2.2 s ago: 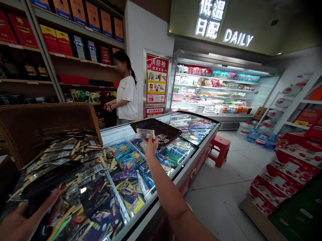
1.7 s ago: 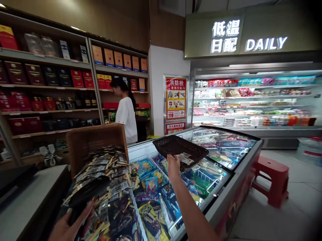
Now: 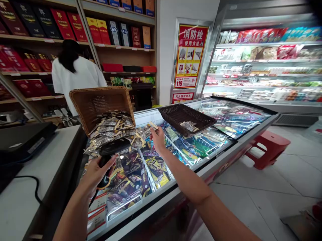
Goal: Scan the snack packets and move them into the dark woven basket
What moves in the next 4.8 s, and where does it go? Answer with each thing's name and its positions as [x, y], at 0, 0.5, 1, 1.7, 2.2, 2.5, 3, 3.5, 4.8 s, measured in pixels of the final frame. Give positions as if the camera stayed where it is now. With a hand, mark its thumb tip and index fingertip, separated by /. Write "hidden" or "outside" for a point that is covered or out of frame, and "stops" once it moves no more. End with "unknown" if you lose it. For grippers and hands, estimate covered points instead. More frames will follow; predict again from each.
black handheld barcode scanner: [112, 151] [114, 151] [104, 151] [86, 151] [87, 150] [92, 150] [101, 149] [119, 153] [75, 153]
clear snack packet with gold ends: [147, 131] [146, 131] [166, 119] [189, 126] [189, 126] [189, 126] [189, 126] [189, 126] hidden
clear snack packet with gold ends: hidden hidden hidden [114, 161] [109, 169] [122, 151] [144, 134] [149, 130] [189, 127]
right hand: [151, 127]/[153, 130] [149, 127]/[153, 131] [170, 119]/[170, 121] [120, 163]/[118, 153] [112, 176]/[112, 166] [122, 155]/[123, 151] [143, 128]/[148, 133] [152, 124]/[153, 128] [136, 140]/[138, 136]

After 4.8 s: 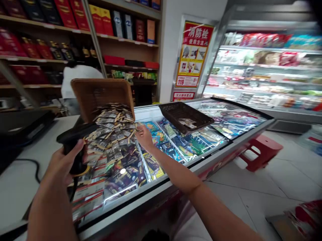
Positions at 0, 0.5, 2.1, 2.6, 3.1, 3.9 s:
black handheld barcode scanner: [75, 139] [58, 141] [112, 143] [105, 140] [98, 137] [88, 138]
clear snack packet with gold ends: hidden [87, 170] [144, 128] [154, 120] [187, 121] hidden
left hand: [89, 140]/[86, 145] [68, 141]/[72, 145] [119, 152]/[109, 158] unknown
right hand: [135, 133]/[137, 129] [78, 183]/[87, 162] [146, 124]/[150, 128] [158, 116]/[160, 120] [159, 121]/[163, 119] [124, 146]/[132, 137]

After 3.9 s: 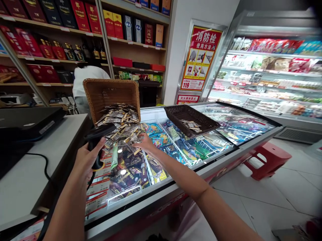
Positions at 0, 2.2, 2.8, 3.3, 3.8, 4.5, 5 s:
black handheld barcode scanner: [98, 137] hidden [113, 139] [113, 139] [118, 140] [119, 139] [108, 136]
clear snack packet with gold ends: [135, 139] [192, 123] [192, 123] [192, 123] [192, 123] [192, 123] hidden
clear snack packet with gold ends: hidden hidden [141, 131] [151, 126] [152, 126] [153, 125] [175, 118]
right hand: [129, 146]/[137, 138] [165, 120]/[168, 120] [138, 137]/[142, 128] [150, 124]/[153, 126] [152, 123]/[155, 126] [152, 124]/[155, 127] [176, 119]/[177, 120]

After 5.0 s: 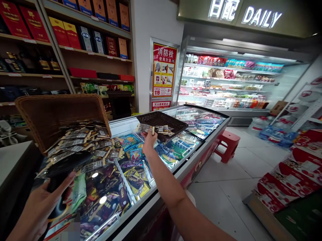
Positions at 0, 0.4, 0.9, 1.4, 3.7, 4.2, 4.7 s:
black handheld barcode scanner: [63, 169] [65, 168] [67, 169] [79, 164] hidden [76, 165] [87, 166]
clear snack packet with gold ends: [146, 129] [161, 128] hidden hidden hidden hidden hidden
clear snack packet with gold ends: hidden hidden [111, 154] [123, 146] hidden hidden hidden
clear snack packet with gold ends: hidden hidden hidden hidden [104, 146] [117, 146] [122, 143]
left hand: [79, 174]/[71, 183] [80, 175]/[72, 184] [80, 174]/[72, 183] [87, 172]/[74, 184] unknown

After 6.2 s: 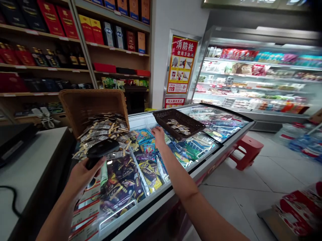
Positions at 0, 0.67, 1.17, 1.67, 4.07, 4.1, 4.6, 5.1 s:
black handheld barcode scanner: [100, 151] [84, 152] [105, 154] [107, 154] [84, 151] [87, 151] [101, 153] [102, 153]
clear snack packet with gold ends: hidden [124, 140] [139, 138] [139, 138] hidden hidden hidden hidden
clear snack packet with gold ends: hidden hidden hidden hidden [131, 140] [132, 140] [137, 138] [137, 137]
left hand: [107, 159]/[97, 169] [96, 155]/[90, 163] [109, 166]/[102, 170] [110, 167]/[100, 172] [96, 158]/[90, 164] [98, 158]/[91, 164] [108, 164]/[100, 169] [109, 164]/[101, 169]
right hand: [152, 128]/[153, 126] [124, 145]/[128, 138] [143, 131]/[145, 133] [144, 130]/[145, 132] [137, 135]/[140, 138] [139, 134]/[142, 137] [144, 132]/[145, 134] [145, 133]/[146, 135]

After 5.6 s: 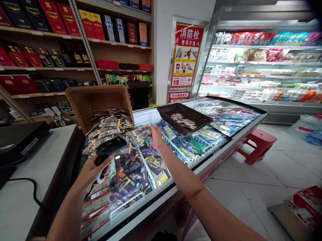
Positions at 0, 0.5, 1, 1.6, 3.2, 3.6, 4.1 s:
black handheld barcode scanner: [109, 148] [104, 146] [99, 145] [84, 146] [113, 149] [112, 149] hidden
clear snack packet with gold ends: [142, 133] [151, 124] [179, 116] hidden hidden hidden hidden
clear snack packet with gold ends: hidden hidden hidden [115, 127] [146, 130] [145, 131] [174, 115]
right hand: [150, 127]/[150, 128] [158, 121]/[159, 121] [179, 116]/[181, 116] [114, 130]/[117, 131] [153, 127]/[156, 131] [154, 126]/[156, 130] [174, 118]/[175, 119]

